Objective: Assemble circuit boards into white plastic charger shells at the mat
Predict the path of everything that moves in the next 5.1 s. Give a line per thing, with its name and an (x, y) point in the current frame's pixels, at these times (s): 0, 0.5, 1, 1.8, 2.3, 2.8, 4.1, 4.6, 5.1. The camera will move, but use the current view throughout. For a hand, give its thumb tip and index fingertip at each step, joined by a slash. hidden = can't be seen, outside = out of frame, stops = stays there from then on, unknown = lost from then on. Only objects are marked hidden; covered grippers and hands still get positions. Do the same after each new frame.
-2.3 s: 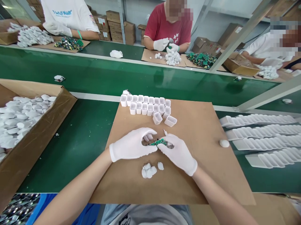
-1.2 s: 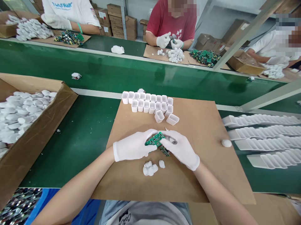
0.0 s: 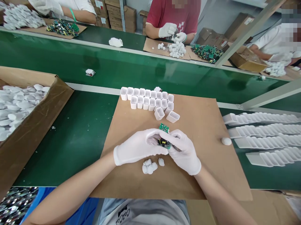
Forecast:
green circuit board with USB port: (164, 142) (157, 134) (160, 138) (162, 140) (160, 142) (162, 135) (165, 140) (162, 142) (161, 139)
white putty lump: hidden (176, 135) (178, 132) (173, 139) (164, 144) (163, 139) (166, 146) (168, 148) (163, 146)
left hand: (169, 151)/(170, 141) (161, 140)/(159, 129) (163, 144)/(166, 135) (163, 146)/(167, 139) (159, 149)/(167, 144) (168, 139)/(169, 132) (171, 144)/(169, 140) (164, 147)/(162, 143) (165, 137)/(164, 140)
right hand: (166, 143)/(158, 136) (180, 134)/(169, 129) (184, 130)/(175, 123) (174, 143)/(174, 135) (168, 147)/(165, 142) (176, 148)/(165, 137) (166, 148)/(167, 143) (175, 152)/(167, 151) (163, 144)/(166, 145)

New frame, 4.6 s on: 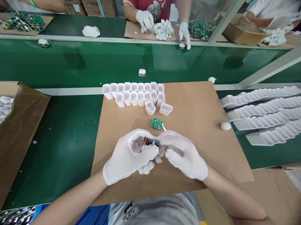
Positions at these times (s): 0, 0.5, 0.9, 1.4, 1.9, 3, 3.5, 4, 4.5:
green circuit board with USB port: (151, 142) (151, 139) (158, 138) (156, 136) (154, 134) (155, 137) (159, 138) (158, 138) (156, 138)
white putty lump: (159, 149) (153, 146) (159, 145) (156, 142) (156, 138) (158, 140) (161, 143) (161, 143) (158, 144)
left hand: (155, 148)/(152, 143) (153, 137)/(155, 138) (164, 144)/(167, 133) (156, 138)/(163, 136) (157, 135)/(158, 131) (160, 143)/(163, 139) (162, 147)/(163, 133) (159, 145)/(165, 137) (160, 144)/(161, 150)
right hand: (164, 154)/(156, 153) (153, 144)/(157, 144) (161, 139)/(163, 140) (153, 143)/(160, 142) (149, 141)/(152, 139) (154, 141)/(152, 140) (154, 147)/(156, 146) (153, 148)/(157, 150) (153, 150)/(161, 130)

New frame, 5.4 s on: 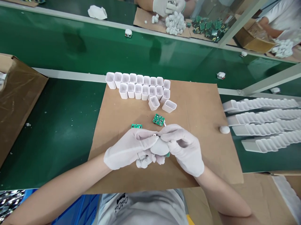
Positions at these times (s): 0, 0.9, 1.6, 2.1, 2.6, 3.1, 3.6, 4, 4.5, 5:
green circuit board with USB port: (161, 146) (162, 142) (158, 138) (156, 140) (161, 144) (164, 146) (161, 146) (164, 142) (161, 148) (157, 138)
white putty lump: (160, 147) (164, 145) (159, 143) (159, 146) (163, 144) (167, 145) (163, 143) (166, 144) (162, 151) (159, 139)
left hand: (159, 137)/(165, 151) (161, 147)/(164, 151) (162, 140)/(158, 148) (164, 143)/(159, 150) (160, 138)/(159, 150) (156, 136)/(157, 157) (159, 145)/(160, 133) (162, 145)/(166, 127) (157, 142)/(164, 134) (162, 134)/(166, 139)
right hand: (169, 143)/(166, 142) (171, 146)/(169, 138) (158, 149)/(162, 133) (157, 152)/(159, 139) (165, 151)/(165, 135) (169, 153)/(168, 134) (172, 151)/(166, 141) (162, 149)/(165, 134) (157, 150)/(160, 145) (157, 144)/(157, 129)

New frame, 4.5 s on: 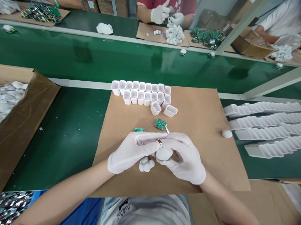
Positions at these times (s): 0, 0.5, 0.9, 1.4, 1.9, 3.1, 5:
green circuit board with USB port: (163, 150) (160, 141) (161, 137) (156, 131) (165, 140) (176, 128) (169, 138)
white putty lump: (164, 153) (161, 142) (162, 137) (158, 133) (166, 138) (176, 126) (170, 138)
white plastic charger shell: (156, 108) (156, 108) (156, 108) (156, 108) (156, 108) (155, 108) (154, 150)
left hand: (159, 144)/(165, 137) (164, 137)/(167, 143) (161, 136)/(162, 125) (160, 134)/(160, 124) (160, 134)/(161, 132) (157, 112)/(154, 108) (166, 154)/(168, 138)
right hand: (159, 152)/(161, 146) (159, 147)/(159, 133) (161, 145)/(163, 131) (160, 152)/(167, 120) (159, 142)/(160, 131) (180, 131)/(173, 125) (168, 141)/(173, 124)

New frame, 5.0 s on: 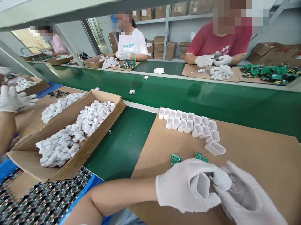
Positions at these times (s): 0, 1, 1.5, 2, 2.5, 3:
green circuit board with USB port: (221, 180) (212, 173) (212, 174) (216, 178) (220, 187) (223, 185)
white putty lump: (222, 180) (213, 171) (213, 173) (218, 178) (218, 188) (229, 185)
white plastic charger shell: (201, 186) (194, 162) (194, 164) (194, 171) (195, 180) (195, 165)
left hand: (217, 198)/(221, 179) (208, 168)/(208, 168) (209, 170)/(206, 173) unknown
right hand: (219, 184)/(225, 165) (214, 178)/(214, 163) (214, 179)/(214, 168) (216, 184)/(228, 172) (220, 197)/(240, 185) (223, 192)/(227, 176)

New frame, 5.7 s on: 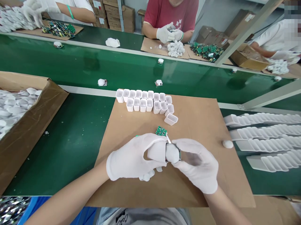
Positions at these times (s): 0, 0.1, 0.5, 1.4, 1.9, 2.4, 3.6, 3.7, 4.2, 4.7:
green circuit board with USB port: (173, 153) (174, 152) (174, 151) (167, 154) (166, 160) (163, 162) (178, 152) (178, 153) (179, 152) (169, 153)
white putty lump: (172, 153) (174, 152) (177, 150) (165, 154) (164, 159) (160, 162) (179, 151) (180, 152) (181, 151) (170, 153)
white plastic charger shell: hidden (158, 150) (157, 150) (151, 148) (151, 155) (147, 156) (152, 158) (153, 159) (155, 148) (156, 148)
right hand: (174, 160)/(180, 148) (174, 159)/(182, 146) (177, 157)/(184, 144) (169, 162)/(174, 149) (165, 171)/(169, 153) (164, 173)/(166, 154) (181, 161)/(187, 146) (181, 161)/(188, 146) (181, 160)/(190, 146) (172, 161)/(179, 150)

